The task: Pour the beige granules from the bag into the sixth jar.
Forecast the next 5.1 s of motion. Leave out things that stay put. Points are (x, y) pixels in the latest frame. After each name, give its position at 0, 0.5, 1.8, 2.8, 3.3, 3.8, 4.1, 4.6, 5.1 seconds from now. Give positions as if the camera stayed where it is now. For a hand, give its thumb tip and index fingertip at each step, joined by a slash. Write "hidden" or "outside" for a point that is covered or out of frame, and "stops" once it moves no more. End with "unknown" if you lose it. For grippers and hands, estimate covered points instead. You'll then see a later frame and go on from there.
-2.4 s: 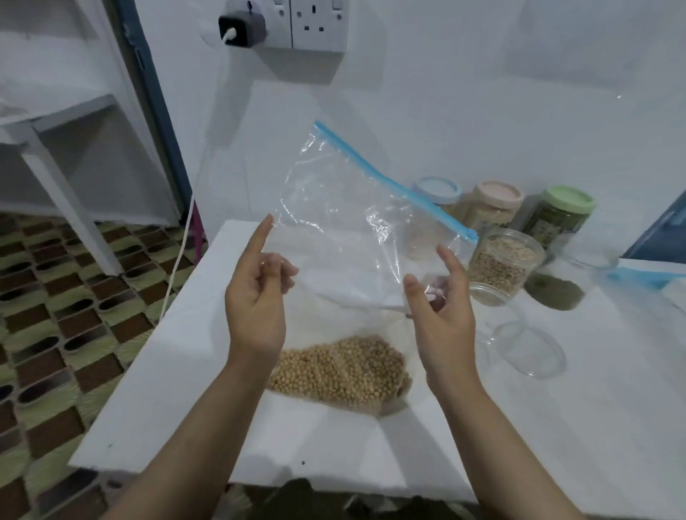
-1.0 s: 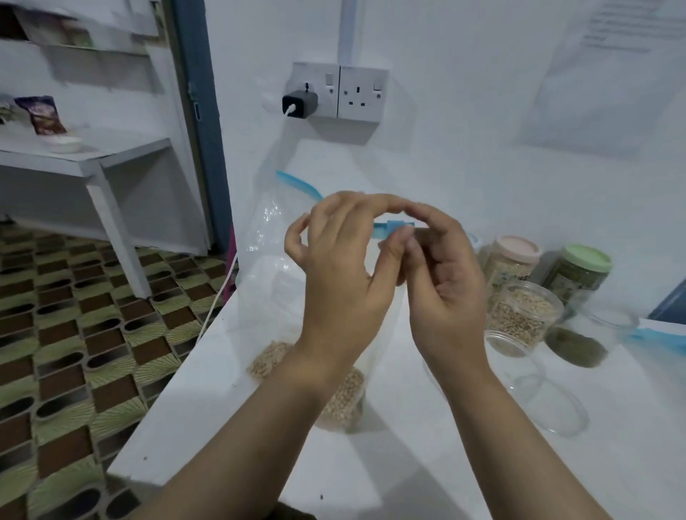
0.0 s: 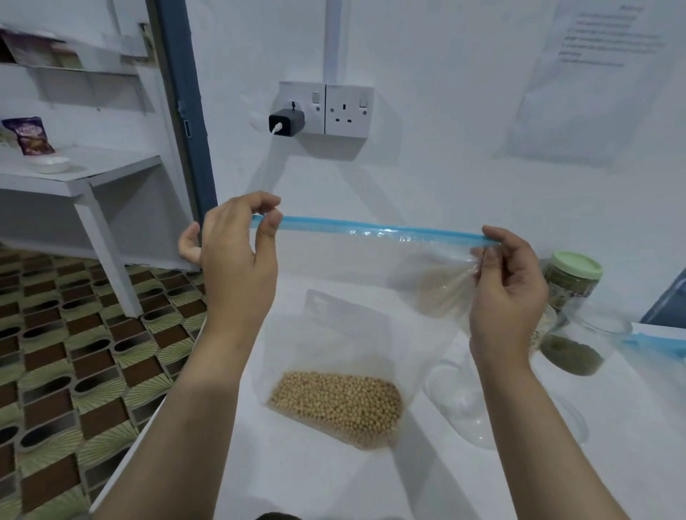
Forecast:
clear zip bag with blue seal: (354, 316) (374, 318) (355, 283) (367, 321) (385, 318) (445, 266) (460, 259) (486, 266) (464, 259)
left hand: (271, 207)/(278, 201) (315, 210)/(324, 204) (262, 273)/(283, 241) (296, 284)/(261, 257) (302, 263)/(275, 239) (361, 175)/(321, 147) (383, 153)/(342, 124) (414, 157)/(367, 125) (407, 143)/(361, 106)
right hand: (493, 250)/(489, 229) (456, 273)/(446, 246) (444, 231)/(426, 189) (471, 298)/(468, 262) (495, 299)/(474, 259) (564, 235)/(578, 208) (586, 225)/(601, 199) (626, 240)/(649, 211) (580, 247)/(597, 218)

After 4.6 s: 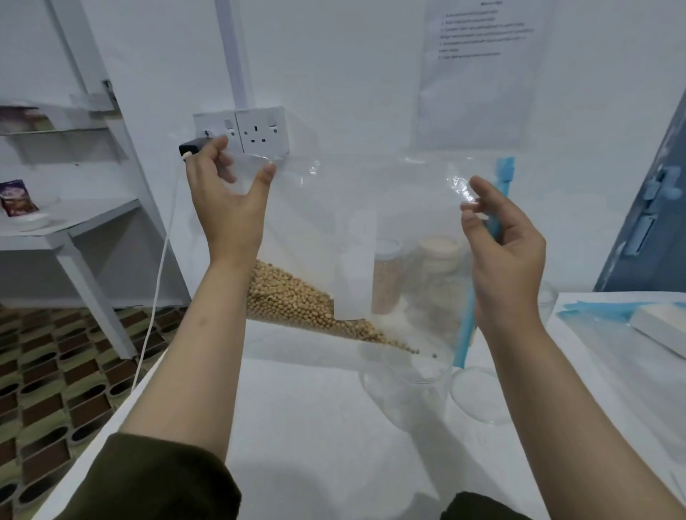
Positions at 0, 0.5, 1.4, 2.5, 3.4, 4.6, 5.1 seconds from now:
clear zip bag with blue seal: (354, 252) (338, 249) stops
left hand: (271, 163)/(228, 141) (260, 152)/(214, 126) (277, 138)/(238, 109) (279, 136)/(237, 103) (283, 137)/(241, 101) (282, 134)/(241, 98) (288, 134)/(243, 95)
right hand: (468, 209)/(476, 180) (443, 223)/(451, 194) (454, 229)/(464, 199) (460, 239)/(470, 208) (465, 251)/(476, 215) (470, 255)/(482, 218) (472, 261)/(483, 221)

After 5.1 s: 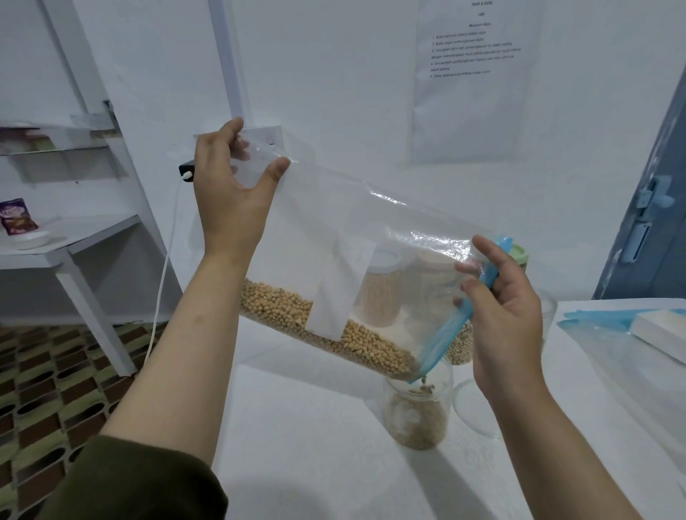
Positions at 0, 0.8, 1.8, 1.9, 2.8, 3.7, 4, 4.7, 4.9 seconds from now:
clear zip bag with blue seal: (341, 265) (342, 267) (349, 268) (349, 267) (349, 268) (356, 268) stops
left hand: (286, 157)/(242, 121) (285, 170)/(241, 124) (290, 172)/(243, 117) (290, 173)/(244, 118) (298, 168)/(245, 119) (308, 171)/(255, 113) (317, 180)/(259, 117) stops
right hand: (469, 276)/(478, 236) (469, 284)/(478, 241) (475, 290)/(488, 244) (475, 290)/(488, 245) (475, 291)/(493, 243) (483, 295)/(503, 248) stops

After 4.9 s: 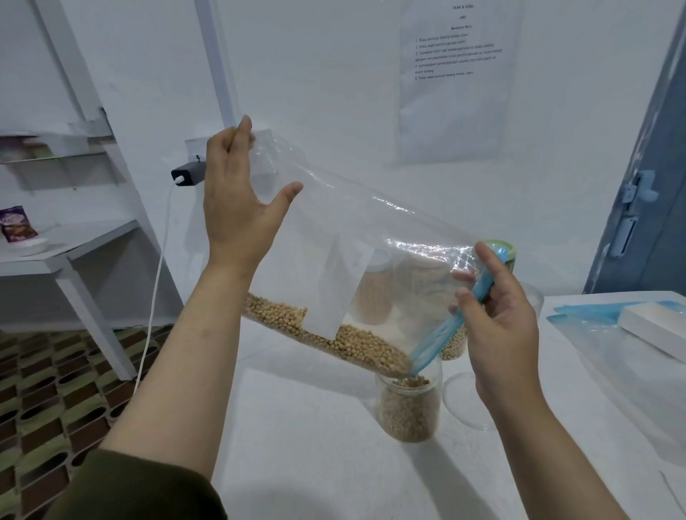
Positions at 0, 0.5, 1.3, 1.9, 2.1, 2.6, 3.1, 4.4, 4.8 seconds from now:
left hand: (299, 181)/(242, 121) (294, 179)/(239, 122) (300, 173)/(247, 115) (305, 169)/(253, 113) (306, 167)/(254, 111) (302, 163)/(250, 105) (302, 159)/(249, 98) (311, 153)/(264, 93) (314, 157)/(270, 99)
right hand: (463, 291)/(479, 245) (449, 287)/(475, 242) (446, 282)/(480, 238) (451, 282)/(485, 237) (451, 283)/(485, 238) (450, 282)/(486, 236) (451, 281)/(488, 235) (451, 284)/(485, 245) (442, 285)/(450, 256)

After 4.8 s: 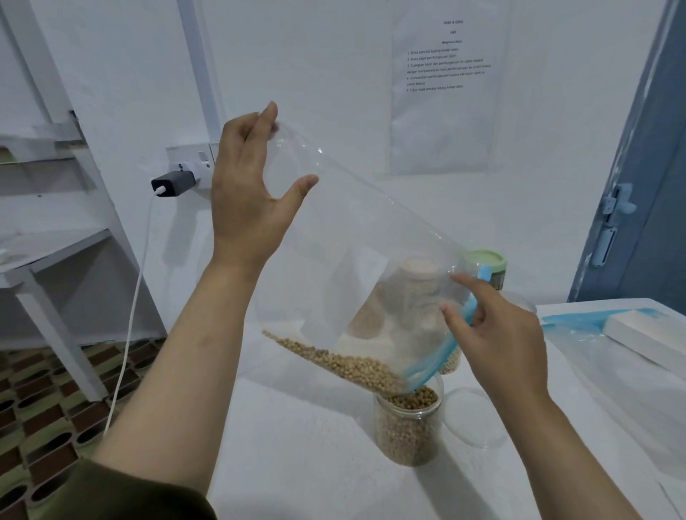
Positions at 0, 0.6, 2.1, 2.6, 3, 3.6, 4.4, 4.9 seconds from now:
clear zip bag with blue seal: (348, 274) (349, 275) (350, 275) (351, 270) (350, 264) (342, 268) (349, 271) (360, 263)
left hand: (313, 170)/(266, 108) (320, 171)/(277, 106) (289, 189)/(253, 121) (261, 189)/(255, 141) (255, 184)/(260, 129) (261, 217)/(234, 179) (276, 264)/(208, 269) (284, 257)/(221, 245)
right hand: (445, 302)/(452, 272) (382, 262)/(386, 202) (397, 248)/(409, 192) (405, 247)/(424, 193) (406, 245)/(418, 196) (409, 250)/(418, 203) (418, 260)/(432, 213) (427, 252)/(441, 210)

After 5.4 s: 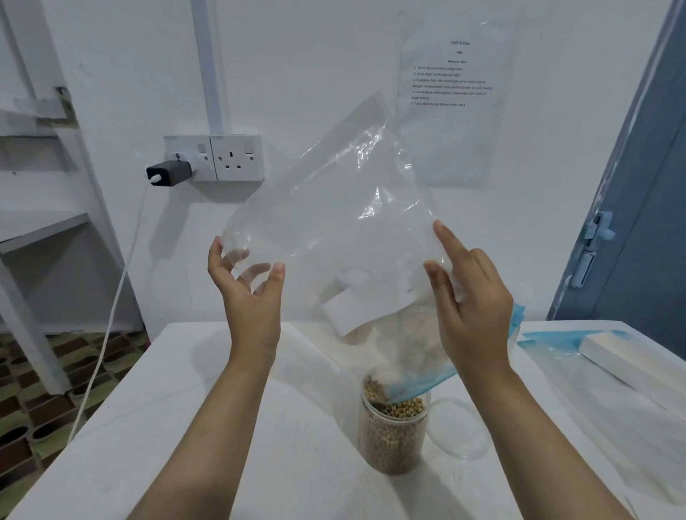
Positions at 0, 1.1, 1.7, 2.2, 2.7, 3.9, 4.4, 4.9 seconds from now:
clear zip bag with blue seal: (362, 268) (374, 267) (378, 265) (386, 264) (394, 263) (399, 265) (403, 263) (424, 260)
left hand: (278, 264)/(223, 239) (264, 241)/(250, 228) (288, 249)/(244, 212) (296, 247)/(252, 207) (305, 234)/(262, 193) (308, 230)/(272, 187) (332, 258)/(276, 217) (350, 266)/(314, 219)
right hand: (432, 259)/(443, 223) (445, 263)/(458, 229) (453, 266)/(464, 233) (467, 266)/(478, 233) (480, 266)/(489, 233) (485, 276)/(498, 241) (492, 277)/(505, 244) (508, 280)/(518, 249)

